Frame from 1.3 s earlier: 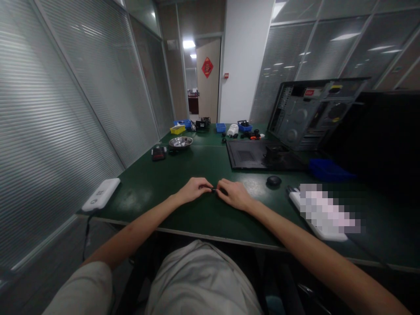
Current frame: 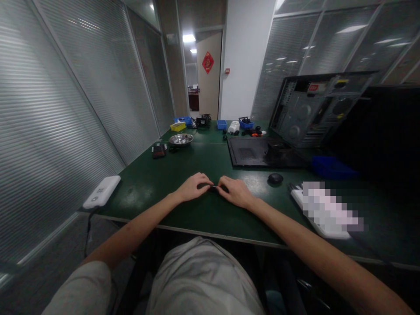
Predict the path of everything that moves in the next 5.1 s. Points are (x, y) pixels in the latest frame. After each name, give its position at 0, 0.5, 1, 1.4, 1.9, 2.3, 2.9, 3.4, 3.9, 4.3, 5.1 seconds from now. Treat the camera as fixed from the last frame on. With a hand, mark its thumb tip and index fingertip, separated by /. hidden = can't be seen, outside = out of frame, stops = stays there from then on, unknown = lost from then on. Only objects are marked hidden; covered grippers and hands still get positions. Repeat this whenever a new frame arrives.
small black plastic part: (212, 186) (196, 179) (135, 169) (134, 169) (135, 169) (147, 171) (171, 175) (194, 179) (207, 182) (208, 183) (212, 185)
left hand: (210, 188)/(214, 186) (199, 181)/(202, 177) (136, 170)/(137, 167) (135, 168)/(137, 167) (135, 167)/(136, 167) (134, 168)/(136, 167) (135, 170)/(135, 169) (196, 181)/(197, 180) (212, 187)/(216, 181) (212, 186)/(215, 185) (215, 188)/(216, 186)

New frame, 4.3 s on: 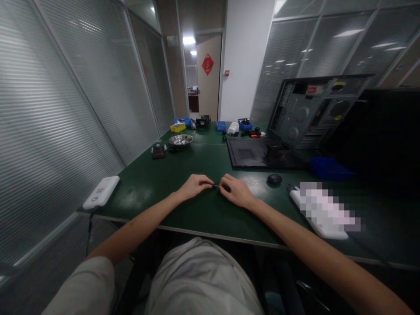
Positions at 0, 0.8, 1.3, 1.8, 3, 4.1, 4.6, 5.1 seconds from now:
small dark-handled screwdriver: (224, 187) (223, 188) (223, 188) (224, 187) (224, 188) (224, 186) (225, 181) (213, 183)
small black plastic part: (208, 184) (212, 186) (206, 183) (203, 183) (143, 166) (143, 166) hidden hidden
left hand: (212, 186)/(215, 185) (215, 188)/(216, 186) (211, 184)/(213, 182) (210, 187)/(212, 184) (143, 166)/(145, 166) (145, 167)/(146, 166) (213, 179)/(214, 179) (213, 179)/(212, 179)
right hand: (221, 188)/(221, 188) (219, 189)/(220, 188) (219, 189)/(220, 188) (219, 188)/(221, 188) (220, 188)/(221, 188) (220, 187)/(221, 187) (219, 181)/(216, 178) (212, 190)/(206, 184)

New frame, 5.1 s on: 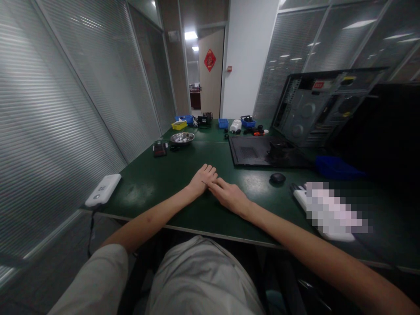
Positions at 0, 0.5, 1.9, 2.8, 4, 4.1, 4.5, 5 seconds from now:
small dark-handled screwdriver: (214, 182) (214, 181) (229, 184) stops
small black plastic part: hidden hidden (216, 183) (216, 182) (159, 165) (145, 166) (143, 165) hidden
left hand: (214, 178)/(214, 178) (213, 177)/(213, 178) (216, 184)/(218, 182) (216, 182)/(218, 182) (162, 167)/(164, 164) (149, 166)/(151, 163) (145, 164)/(146, 162) (144, 165)/(148, 164)
right hand: (213, 189)/(207, 183) (213, 189)/(207, 182) (225, 185)/(225, 186) (222, 187)/(223, 187) (225, 184)/(225, 184) stops

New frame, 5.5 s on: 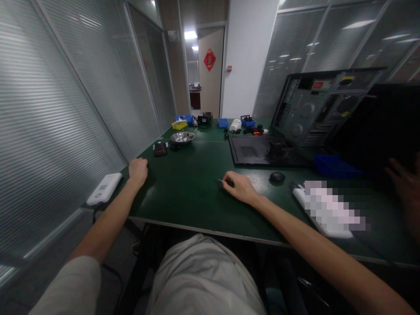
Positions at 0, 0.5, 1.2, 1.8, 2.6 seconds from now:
left hand: (145, 165)/(146, 166) (147, 163)/(149, 162) (151, 165)/(151, 163) (213, 185)/(218, 180) (214, 184)/(215, 183)

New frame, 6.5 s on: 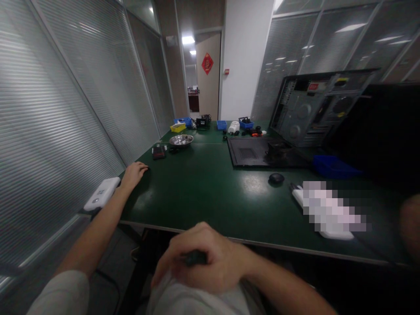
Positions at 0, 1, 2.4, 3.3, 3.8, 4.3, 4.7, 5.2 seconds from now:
small dark-handled screwdriver: (194, 259) (234, 182) (230, 190) (227, 190) (226, 189) (227, 190) (230, 188) (233, 185)
left hand: (148, 169)/(150, 169) (147, 170)/(148, 169) (218, 191)/(220, 189) (218, 190)/(220, 187) (219, 191)/(221, 189) (216, 185)/(218, 185) (215, 184)/(219, 184) (223, 198)/(225, 193)
right hand: (173, 284)/(154, 300) (232, 185)/(229, 184) (227, 191)/(226, 191) (224, 190)/(224, 191) (222, 191)/(223, 191) (223, 191)/(223, 191) (225, 188)/(226, 189) (228, 185)/(229, 186)

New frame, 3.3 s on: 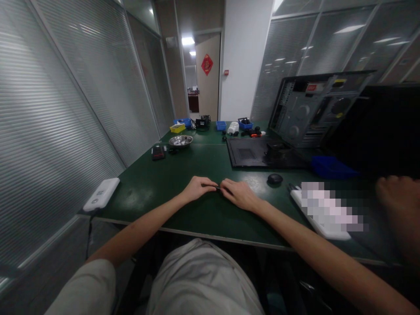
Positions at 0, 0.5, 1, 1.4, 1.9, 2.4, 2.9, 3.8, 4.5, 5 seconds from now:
small dark-handled screwdriver: (226, 191) (224, 190) (225, 191) (228, 188) (231, 185) stops
small black plastic part: (217, 189) (217, 189) (216, 187) (216, 189) (214, 192) (211, 186) (140, 169) (142, 169) hidden hidden
left hand: (216, 190)/(219, 187) (217, 192)/(219, 189) (214, 185)/(217, 185) (214, 185)/(217, 185) (221, 199)/(224, 193) (214, 190)/(220, 187) (144, 170)/(146, 168) (141, 170)/(144, 169) (140, 170)/(143, 169) (140, 169)/(141, 171)

